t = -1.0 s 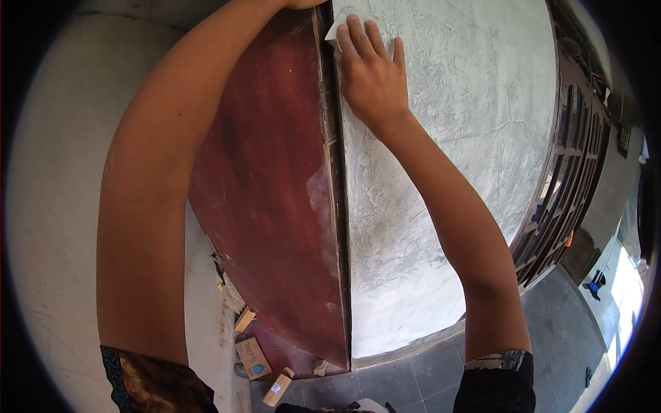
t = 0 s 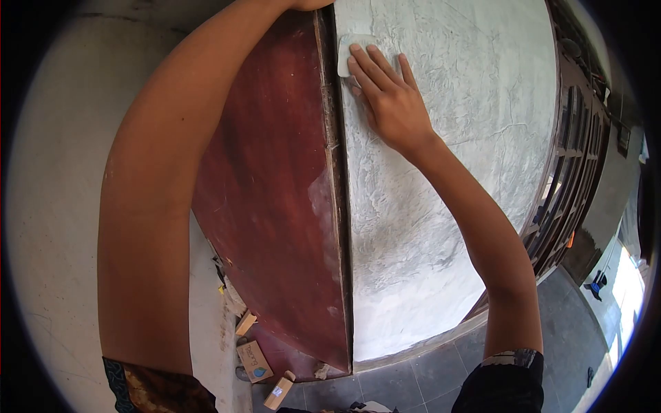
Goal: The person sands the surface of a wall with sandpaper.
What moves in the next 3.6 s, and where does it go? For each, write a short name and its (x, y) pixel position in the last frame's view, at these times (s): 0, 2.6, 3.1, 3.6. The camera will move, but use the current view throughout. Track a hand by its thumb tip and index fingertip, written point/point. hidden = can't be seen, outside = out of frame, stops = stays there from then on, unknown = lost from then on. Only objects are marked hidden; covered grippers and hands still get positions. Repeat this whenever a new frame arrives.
pale gray-green sandpaper piece: (356, 55) hidden hidden (354, 18)

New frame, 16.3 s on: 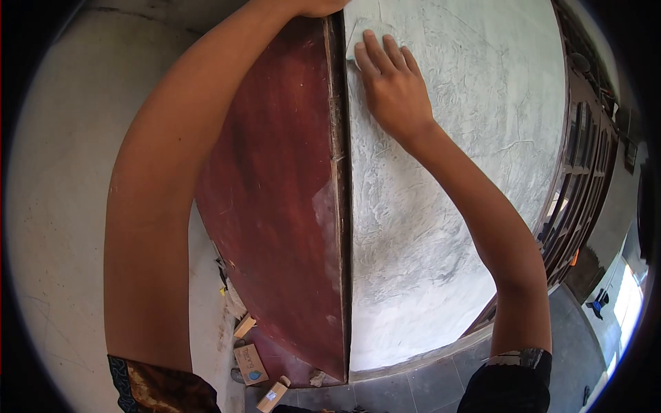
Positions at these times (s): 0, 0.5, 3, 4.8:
pale gray-green sandpaper piece: (367, 39) (359, 78) (364, 47) (368, 29)
right hand: (365, 74)/(361, 45) (359, 95)/(354, 70) (367, 74)/(356, 49) (377, 69)/(363, 45)

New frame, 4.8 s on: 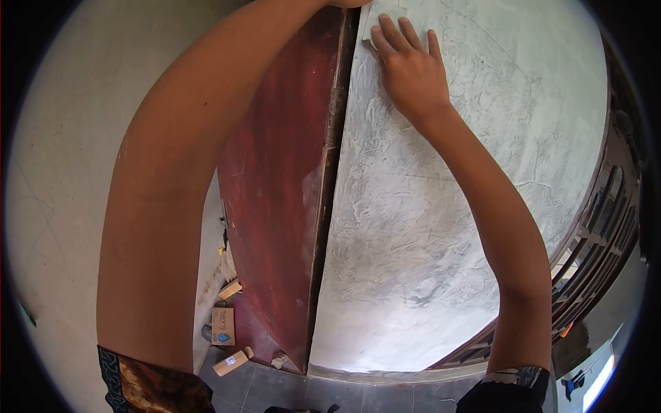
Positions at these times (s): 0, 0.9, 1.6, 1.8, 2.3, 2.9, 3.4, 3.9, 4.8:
pale gray-green sandpaper piece: (380, 29) (386, 31) (386, 78) (376, 20) (383, 54) (381, 38) (381, 25) (379, 76) (383, 97)
right hand: (383, 69)/(372, 44) (422, 62)/(414, 22) (418, 57)/(409, 25) stops

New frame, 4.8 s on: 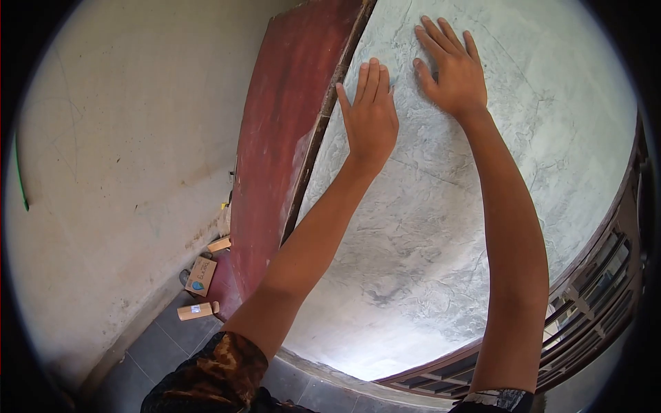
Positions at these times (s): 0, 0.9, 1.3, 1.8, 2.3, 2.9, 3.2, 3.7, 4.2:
pale gray-green sandpaper piece: (378, 80) (398, 11) (392, 7) (393, 22) (392, 56) (392, 3) (394, 20) (393, 9) (388, 19)
left hand: (391, 78)/(385, 58) (403, 31)/(397, 12) (399, 25)/(393, 6) (404, 40)/(400, 22) (405, 60)/(399, 39) (402, 21)/(395, 4) (403, 36)/(397, 20) (397, 28)/(394, 10) (398, 42)/(394, 25)

